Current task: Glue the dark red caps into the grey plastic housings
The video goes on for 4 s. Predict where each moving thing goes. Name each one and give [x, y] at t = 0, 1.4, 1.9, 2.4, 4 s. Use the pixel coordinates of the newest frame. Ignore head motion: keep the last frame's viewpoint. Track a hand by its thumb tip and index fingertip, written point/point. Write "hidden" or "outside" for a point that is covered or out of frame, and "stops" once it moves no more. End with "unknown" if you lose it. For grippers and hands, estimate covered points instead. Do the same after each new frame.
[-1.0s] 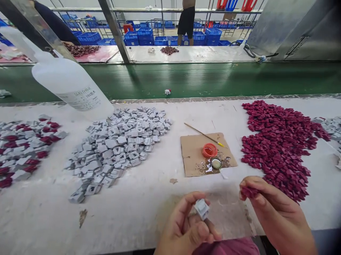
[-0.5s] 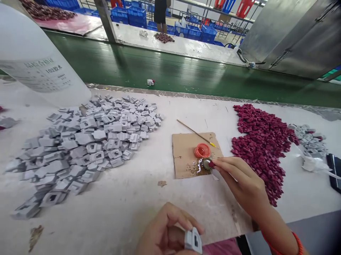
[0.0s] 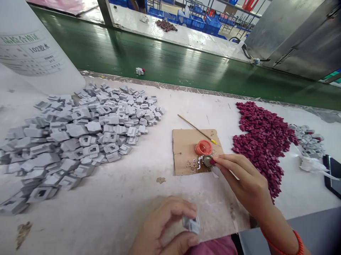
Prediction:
grey plastic housing: [191, 224] [206, 133] [191, 71] [185, 68] [185, 68]
dark red cap: [213, 161] [190, 132] [190, 93] [189, 69] [189, 69]
grey plastic housing: hidden hidden hidden [168, 104] [194, 216]
dark red cap: hidden hidden hidden [249, 193] [211, 163]
left hand: [195, 231]/[198, 219] [191, 144]/[182, 121] [192, 76]/[189, 69] [173, 106]/[175, 104] [197, 227]/[196, 207]
right hand: [222, 166]/[215, 161] [245, 171]/[246, 158] unknown

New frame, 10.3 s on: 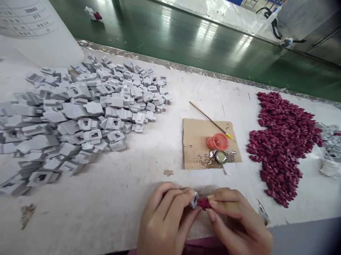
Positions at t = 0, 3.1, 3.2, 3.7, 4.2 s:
grey plastic housing: [193, 200] [147, 33] stops
dark red cap: [204, 203] [154, 37] stops
grey plastic housing: hidden hidden [210, 220] [202, 209] [191, 207]
dark red cap: hidden [250, 180] [240, 167] [227, 157] [202, 206]
right hand: [213, 208]/[211, 208] [248, 181]/[250, 174] [243, 172]/[242, 166] [235, 162]/[229, 155] [211, 210]/[210, 207]

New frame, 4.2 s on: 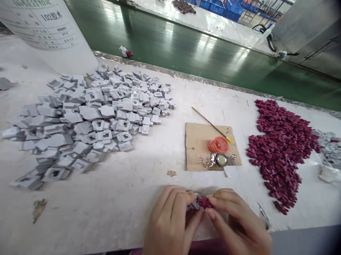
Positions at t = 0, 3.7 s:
grey plastic housing: [195, 203] [157, 55]
dark red cap: [205, 203] [154, 53]
left hand: [197, 205]/[197, 203] [207, 232]/[203, 218]
right hand: [212, 209]/[212, 205] [238, 169]/[236, 164]

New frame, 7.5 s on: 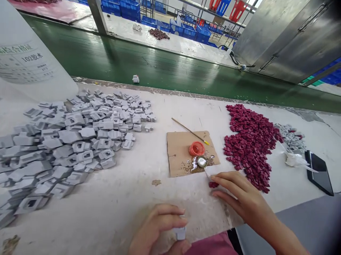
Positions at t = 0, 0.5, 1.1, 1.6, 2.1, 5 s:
grey plastic housing: hidden hidden [174, 223] [170, 206] [163, 201] [75, 58]
dark red cap: [214, 184] [222, 202] [205, 213] [201, 162] [194, 185] [82, 58]
right hand: [217, 190]/[211, 181] [228, 207]/[222, 190] [218, 215]/[212, 203] [210, 165]/[203, 160] [207, 188]/[203, 182] [212, 166]/[202, 161]

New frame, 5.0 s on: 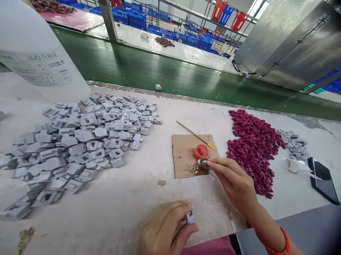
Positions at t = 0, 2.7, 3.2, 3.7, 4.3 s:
grey plastic housing: [189, 216] [169, 79] stops
dark red cap: [207, 163] hidden hidden [144, 85] [144, 85]
grey plastic housing: hidden [173, 192] [185, 203] [194, 212] [190, 211]
dark red cap: hidden hidden [214, 169] [208, 163] [195, 208]
left hand: [190, 224]/[191, 211] [169, 202]/[167, 184] unknown

